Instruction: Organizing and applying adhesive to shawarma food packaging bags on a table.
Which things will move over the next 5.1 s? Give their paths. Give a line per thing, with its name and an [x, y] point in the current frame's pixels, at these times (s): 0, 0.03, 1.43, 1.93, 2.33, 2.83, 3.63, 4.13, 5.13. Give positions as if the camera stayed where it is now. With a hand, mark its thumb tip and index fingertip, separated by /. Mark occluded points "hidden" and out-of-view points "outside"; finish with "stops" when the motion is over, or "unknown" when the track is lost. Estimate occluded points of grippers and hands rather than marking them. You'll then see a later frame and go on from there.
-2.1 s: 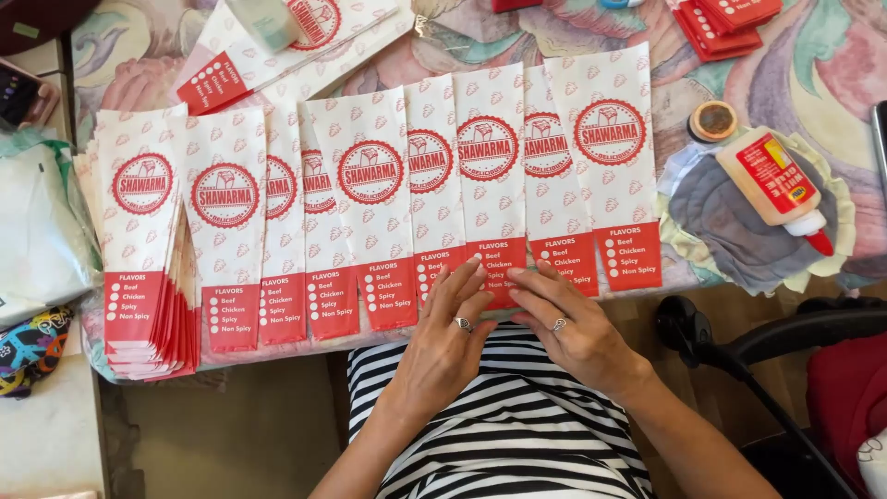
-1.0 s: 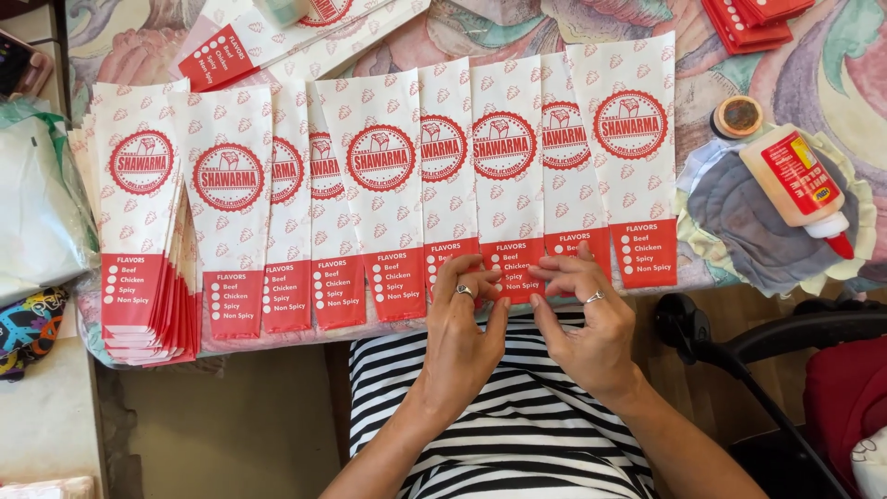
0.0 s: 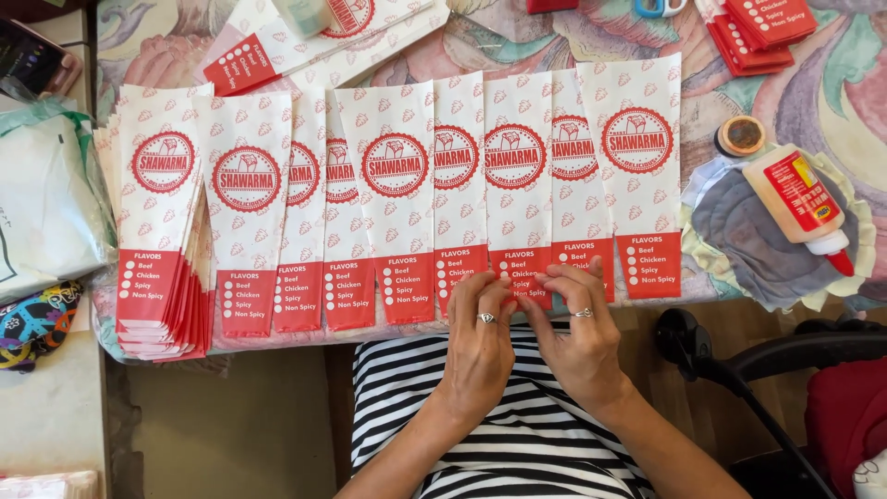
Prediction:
left hand: [507, 299]/[508, 289] [506, 300]/[509, 292] [454, 308]/[448, 311] [442, 305]/[442, 295] [447, 299]/[440, 290] [449, 308]/[452, 301] [393, 326]/[389, 318] [387, 314]/[385, 316] [382, 306]/[369, 295]
right hand: [531, 298]/[547, 285] [529, 301]/[547, 285] [478, 306]/[483, 310] [481, 298]/[484, 292] [485, 299]/[484, 294] [489, 295]/[482, 287] [425, 326]/[418, 318] [420, 312]/[425, 315] [420, 307]/[417, 298]

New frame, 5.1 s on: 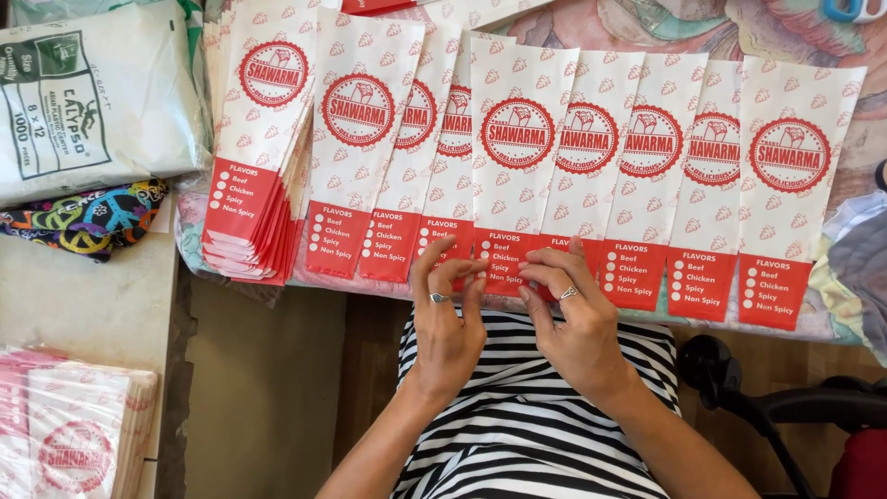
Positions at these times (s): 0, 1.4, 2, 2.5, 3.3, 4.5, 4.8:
left hand: [481, 276]/[475, 263] [418, 287]/[418, 283] [413, 276]/[409, 263] [416, 270]/[397, 258] [358, 282]/[348, 262] [365, 274]/[363, 276] [371, 269]/[357, 260]
right hand: [521, 286]/[522, 276] [456, 289]/[458, 285] [443, 278]/[452, 270] [456, 277]/[455, 271] [373, 289]/[369, 269] [394, 279]/[398, 284] [388, 273]/[390, 261]

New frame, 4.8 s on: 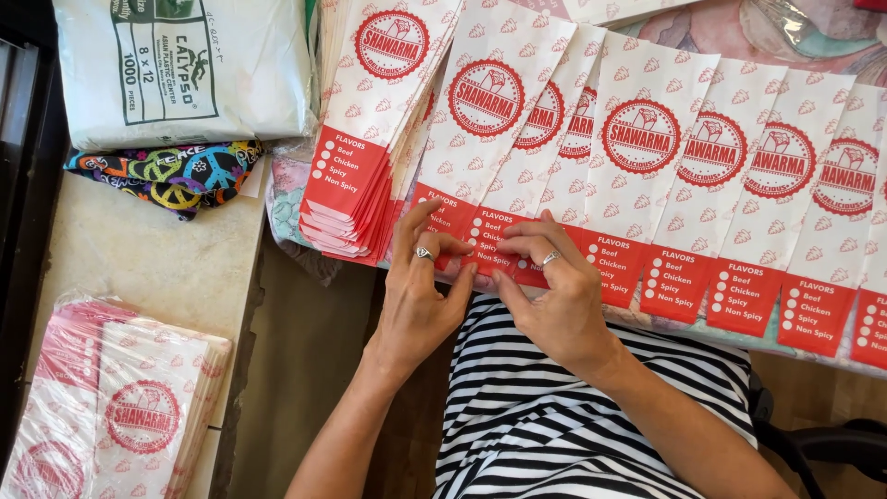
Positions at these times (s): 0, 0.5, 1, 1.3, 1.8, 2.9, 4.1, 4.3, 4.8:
left hand: [473, 260]/[463, 249] [471, 257]/[464, 244] [436, 266]/[443, 259] [392, 271]/[408, 244] [406, 274]/[408, 253] [410, 247]/[397, 245] [409, 243]/[397, 231] [415, 240]/[409, 228] [432, 319]/[457, 305]
right hand: [494, 266]/[500, 254] [502, 272]/[499, 247] [497, 276]/[496, 248] [419, 282]/[416, 261] [433, 277]/[431, 263] [437, 259]/[449, 260] [439, 266]/[446, 244] [436, 263]/[450, 241] [560, 311]/[570, 274]

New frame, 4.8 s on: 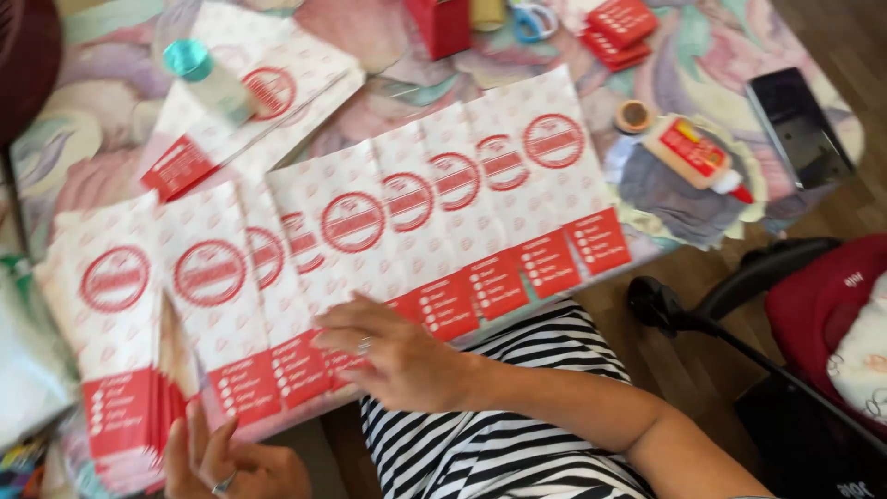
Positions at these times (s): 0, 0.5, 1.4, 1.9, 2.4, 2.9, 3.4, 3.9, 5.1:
bunch of red and white shawarma paper bags: [395, 243] [395, 243] [395, 243] [395, 243] [395, 243] [395, 243] [395, 243] [386, 208] [416, 203]
left hand: [213, 450]/[227, 426] [635, 239]/[628, 236] [638, 201]/[632, 197] [622, 195]/[635, 198] [652, 209]/[628, 204] [639, 216]/[628, 197] [250, 232]/[251, 230] [276, 237]/[204, 237] [356, 218]/[271, 230]
right hand: [341, 373]/[319, 343] [682, 236]/[692, 204] [695, 226]/[711, 214] [700, 220]/[699, 218] [675, 221]/[681, 218] [666, 230]/[698, 235] [626, 237]/[634, 210] [488, 280]/[520, 216] [503, 189]/[563, 116]

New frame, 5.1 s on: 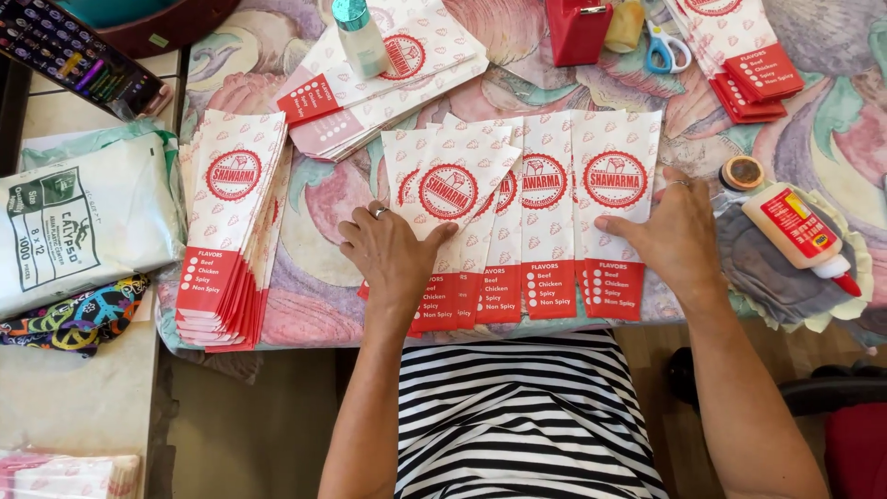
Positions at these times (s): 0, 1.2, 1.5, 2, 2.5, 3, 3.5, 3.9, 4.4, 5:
bunch of red and white shawarma paper bags: [510, 222] [503, 237] [499, 240] [496, 237] [495, 232] [511, 207] [469, 160] [449, 190] [455, 202] [442, 192]
left hand: [456, 224]/[381, 219] [494, 226]/[448, 214] [478, 225]/[441, 215] [471, 228]/[440, 217] [467, 230]/[439, 219] [452, 232]/[427, 218] [443, 186]/[446, 177] [440, 205]/[426, 185] [434, 206]/[421, 198] [449, 204]/[437, 185]
right hand: [597, 224]/[667, 171] [495, 254]/[528, 203] [502, 240]/[548, 165] [492, 258]/[520, 219] [480, 251]/[510, 194] [513, 249]/[533, 174] [488, 159]/[526, 162] [436, 199]/[475, 181] [544, 215]/[540, 203] [488, 276]/[562, 203]

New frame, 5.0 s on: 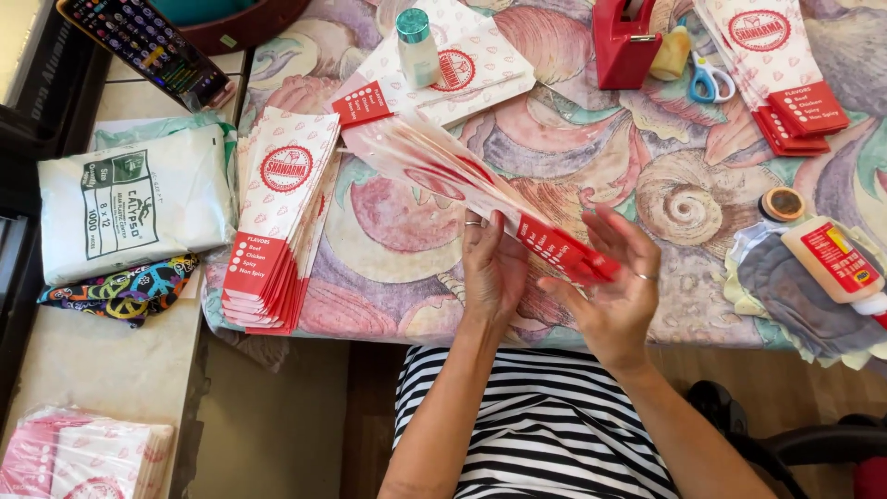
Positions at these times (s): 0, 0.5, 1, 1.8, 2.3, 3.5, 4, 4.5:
bunch of red and white shawarma paper bags: [488, 198] [533, 223] [558, 257] [533, 256] [533, 262] stops
left hand: [494, 210]/[483, 191] [424, 215]/[398, 208] [477, 269]/[444, 227] [474, 268]/[440, 230] [471, 273]/[437, 259] [472, 272]/[450, 243] [471, 273]/[444, 250] [460, 266]/[426, 240]
right hand: [532, 281]/[611, 215] [604, 251]/[629, 219] [682, 255]/[692, 243] [687, 257]/[680, 246] [680, 253]/[679, 242] [669, 259]/[666, 247] [654, 253]/[652, 239] [628, 280]/[632, 262]

